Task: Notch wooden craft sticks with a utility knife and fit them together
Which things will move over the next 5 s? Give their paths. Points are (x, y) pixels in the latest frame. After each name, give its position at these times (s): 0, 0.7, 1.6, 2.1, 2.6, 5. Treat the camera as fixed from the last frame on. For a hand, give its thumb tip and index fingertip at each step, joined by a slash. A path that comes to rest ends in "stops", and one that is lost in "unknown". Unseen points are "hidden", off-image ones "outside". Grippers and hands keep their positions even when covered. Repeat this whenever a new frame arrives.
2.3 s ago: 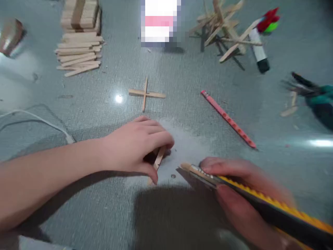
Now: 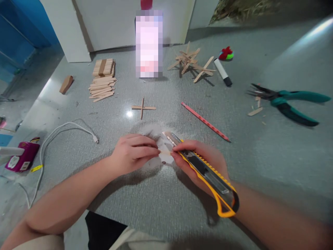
yellow and black utility knife: (200, 171) (192, 176) (190, 184) (192, 179) (198, 200) (216, 199)
wooden craft stick: (164, 152) (158, 149) (158, 152) (156, 149) (157, 155) (158, 152)
left hand: (157, 156)/(161, 155) (161, 154)/(158, 148) (161, 159)/(158, 155) (160, 147)/(157, 146) (158, 145)/(158, 149) (156, 150)/(158, 148)
right hand: (172, 152)/(173, 153) (167, 160)/(167, 160) (166, 164)/(166, 166) (165, 161)/(167, 161) (174, 173)/(168, 171) (180, 172)/(181, 164)

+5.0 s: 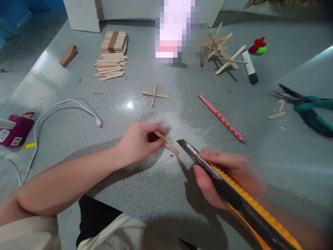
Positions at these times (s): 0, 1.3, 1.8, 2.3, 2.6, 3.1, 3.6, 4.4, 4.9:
yellow and black utility knife: (237, 198) (234, 182) (231, 182) (218, 190) (217, 192) (223, 188) (225, 190) (229, 189) (233, 179)
wooden craft stick: (167, 143) (166, 154) (166, 154) (166, 154) (166, 153) (167, 154) (167, 151) (169, 152) (167, 157)
left hand: (165, 140)/(167, 138) (162, 152)/(166, 152) (162, 152)/(166, 152) (162, 150)/(164, 153) (162, 149)/(164, 153) (161, 147)/(164, 154) (161, 148)/(162, 153) (164, 159)/(162, 161) (161, 163)/(179, 151)
right hand: (192, 166)/(197, 158) (178, 157)/(177, 156) (179, 157)/(174, 156) (176, 160)/(170, 159) (176, 162)/(169, 164) (178, 161)/(173, 159) (180, 160)/(175, 159) (184, 159)/(176, 155) (185, 159)/(179, 158)

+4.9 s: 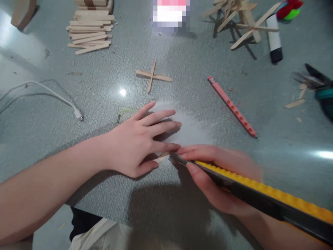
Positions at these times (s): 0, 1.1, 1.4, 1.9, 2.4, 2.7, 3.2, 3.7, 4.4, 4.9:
yellow and black utility knife: (260, 197) (234, 212) (226, 217) (233, 213) (232, 213) (223, 210) (211, 219) (214, 220) (219, 218) (215, 213)
left hand: (157, 164)/(179, 150) (165, 174)/(177, 150) (163, 170)/(177, 150) (162, 170)/(176, 151) (163, 174)/(177, 151) (164, 173)/(177, 152) (164, 171)/(177, 151) (162, 171)/(177, 151) (162, 173)/(177, 151) (163, 174)/(177, 151)
right hand: (188, 162)/(181, 163) (177, 169)/(173, 175) (176, 171)/(175, 179) (179, 170)/(177, 175) (179, 173)/(171, 176) (176, 171)/(169, 175) (174, 178)/(171, 189) (173, 177)/(174, 190) (174, 174)/(177, 185) (176, 173)/(167, 177)

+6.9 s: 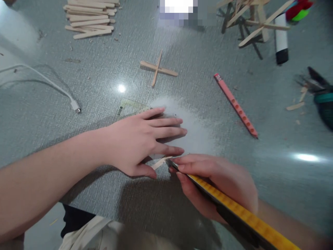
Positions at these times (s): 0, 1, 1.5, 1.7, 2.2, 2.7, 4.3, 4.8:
yellow and black utility knife: (237, 214) (224, 217) (256, 212) (295, 186) outside (282, 209) (285, 198) (294, 174)
wooden craft stick: (162, 162) (162, 163) (161, 163) (159, 160) (165, 146) (169, 146) stops
left hand: (157, 178)/(182, 154) (157, 176)/(181, 154) (156, 176)/(180, 156) (158, 176)/(176, 153) (163, 162)/(186, 134) (172, 160)/(190, 130) (165, 155)/(193, 133) (167, 156)/(194, 134)
right hand: (181, 171)/(177, 173) (177, 175)/(181, 187) (194, 174)/(191, 173) (241, 159)/(217, 166) (237, 144)/(227, 148) (189, 161)/(195, 158) (190, 158)/(191, 157) (197, 151)/(203, 149)

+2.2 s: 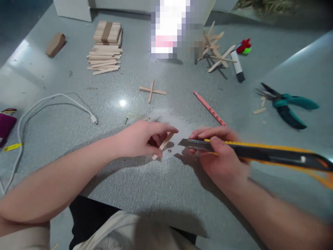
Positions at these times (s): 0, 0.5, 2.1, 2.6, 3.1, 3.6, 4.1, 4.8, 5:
yellow and black utility knife: (258, 153) (236, 174) (235, 166) (239, 151) (248, 148) (258, 145) (255, 153) (267, 153) (268, 154)
wooden craft stick: (163, 145) (166, 144) (166, 145) (166, 144) (166, 142) (171, 141) (176, 137) stops
left hand: (163, 157)/(178, 135) (169, 154)/(180, 132) (164, 153)/(182, 134) (166, 153)/(183, 134) (164, 147)/(180, 136) (165, 145)/(164, 147) (165, 139)/(166, 144) stops
right hand: (208, 137)/(202, 140) (181, 154)/(183, 148) (181, 151)/(181, 149) (185, 145)/(189, 143) unknown

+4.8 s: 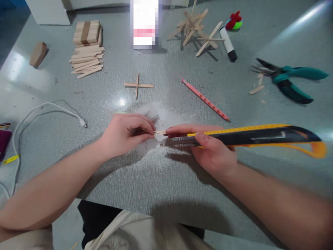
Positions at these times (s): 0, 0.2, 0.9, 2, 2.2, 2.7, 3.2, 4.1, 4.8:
yellow and black utility knife: (249, 138) (250, 139) (267, 160) (240, 152) (222, 165) (210, 167) (207, 167) (213, 162) (208, 164)
wooden craft stick: (162, 132) (162, 133) (155, 145) (154, 144) (151, 147) stops
left hand: (153, 136)/(153, 138) (152, 136)/(153, 138) (105, 98)/(104, 99) (149, 146)/(163, 137) (149, 150)/(162, 142) (158, 161)/(159, 142) (157, 161)/(158, 143) stops
right hand: (194, 133)/(171, 134) (196, 132)/(173, 133) (211, 150)/(178, 145) (182, 141)/(175, 145) (172, 148)/(168, 150) (164, 151)/(162, 150) (163, 152)/(160, 152) (166, 149)/(164, 151) (165, 151)/(161, 152)

